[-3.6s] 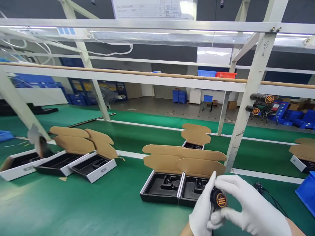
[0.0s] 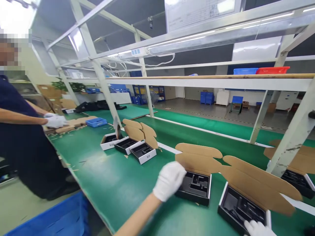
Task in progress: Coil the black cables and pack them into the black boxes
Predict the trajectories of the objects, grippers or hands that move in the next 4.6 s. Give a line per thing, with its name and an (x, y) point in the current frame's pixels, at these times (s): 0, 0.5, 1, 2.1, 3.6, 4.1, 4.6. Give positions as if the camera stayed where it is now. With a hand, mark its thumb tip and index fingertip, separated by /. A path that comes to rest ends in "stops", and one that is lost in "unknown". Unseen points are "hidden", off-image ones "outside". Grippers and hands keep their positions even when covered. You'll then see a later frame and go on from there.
black box with open cardboard lid: (247, 202) (227, 181) (261, 189) stops
black box with open cardboard lid: (196, 178) (196, 178) hidden (215, 183) stops
black box with open cardboard lid: (145, 148) hidden hidden (182, 171) stops
black cable with camera unit: hidden hidden outside outside outside (224, 214) (193, 214)
right hand: (246, 234)/(239, 227) (231, 205)/(229, 202) outside outside outside/(275, 221) (241, 183)/(238, 174) (215, 191)/(215, 181)

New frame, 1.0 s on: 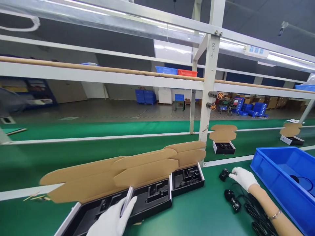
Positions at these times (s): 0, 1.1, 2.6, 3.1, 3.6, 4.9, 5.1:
black box with open cardboard lid: hidden (150, 192) (150, 192) (150, 192) (150, 192) (157, 191) (152, 198)
black cable with camera unit: (237, 184) (177, 197) (174, 218) (145, 222) outside (138, 209) (139, 210)
right hand: (231, 172)/(233, 173) (209, 107)/(214, 105) (192, 205)/(181, 194) (177, 175)/(174, 169) (153, 199)/(154, 189) (153, 219)/(159, 211) (170, 203)/(169, 196)

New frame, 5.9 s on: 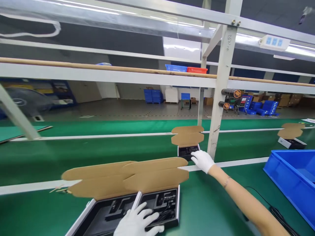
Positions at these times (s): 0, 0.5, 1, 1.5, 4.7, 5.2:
black box with open cardboard lid: (188, 147) (209, 143) stops
black box with open cardboard lid: (158, 199) (192, 179) (190, 182) stops
black cable with camera unit: hidden (253, 195) (212, 203) (192, 207) (152, 216) (157, 180)
left hand: (167, 223)/(163, 213) (199, 195)/(193, 190) (213, 181)/(215, 185) (188, 186)/(193, 197) unknown
right hand: (193, 160)/(195, 157) (248, 183)/(249, 187) (220, 169)/(222, 174) (224, 107)/(227, 105) (169, 184)/(169, 183) (147, 181)/(146, 177)

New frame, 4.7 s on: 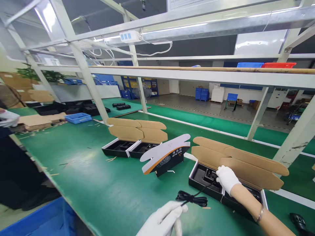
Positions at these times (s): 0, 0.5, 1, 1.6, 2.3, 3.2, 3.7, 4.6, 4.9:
black box with open cardboard lid: (246, 190) (246, 190) (246, 190) (245, 190) (225, 148) outside stops
black box with open cardboard lid: (207, 172) (207, 172) (207, 172) (206, 173) (182, 171) (232, 184) (238, 185) stops
black box with open cardboard lid: (166, 159) (166, 159) (166, 159) (166, 159) (166, 159) (175, 165) (205, 175) stops
black cable with camera unit: (197, 195) (210, 169) (213, 176) (239, 193) stops
right hand: (220, 178)/(219, 177) (213, 167)/(212, 163) (215, 183)/(217, 180) (251, 213)/(246, 204) (228, 159)/(228, 160) (234, 207)/(230, 201) (257, 206)/(254, 203) outside outside

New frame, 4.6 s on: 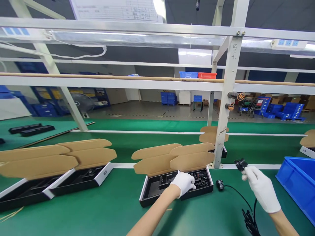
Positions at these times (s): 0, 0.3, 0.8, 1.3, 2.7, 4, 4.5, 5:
black cable with camera unit: (250, 197) (248, 194) (239, 211) (221, 212) (208, 206) (182, 184) (154, 213) (158, 204)
left hand: (196, 187)/(191, 185) (205, 189)/(203, 186) (234, 168)/(233, 169) (194, 165)/(197, 170) (197, 187)/(199, 175) unknown
right hand: (244, 169)/(243, 177) (245, 162)/(239, 167) (233, 191)/(233, 186) outside (210, 202)/(200, 193) (187, 173)/(187, 161) (172, 178)/(169, 174) (170, 188)/(165, 185)

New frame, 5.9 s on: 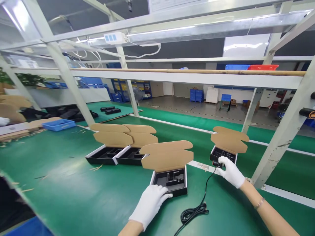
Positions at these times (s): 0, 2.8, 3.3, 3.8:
black box with open cardboard lid: (225, 149) (292, 168) stops
black box with open cardboard lid: (168, 174) (213, 174) (208, 168) (235, 194)
black box with open cardboard lid: (136, 149) (136, 147) (162, 167) (193, 178)
black box with open cardboard lid: (108, 148) (108, 148) (133, 158) (165, 170)
black cable with camera unit: (202, 200) (205, 177) stops
left hand: (172, 191)/(167, 196) (161, 153)/(161, 156) (152, 162)/(150, 161) (216, 190)/(215, 184)
right hand: (219, 167)/(218, 163) (214, 194)/(211, 192) (208, 187)/(209, 186) (282, 230)/(283, 226)

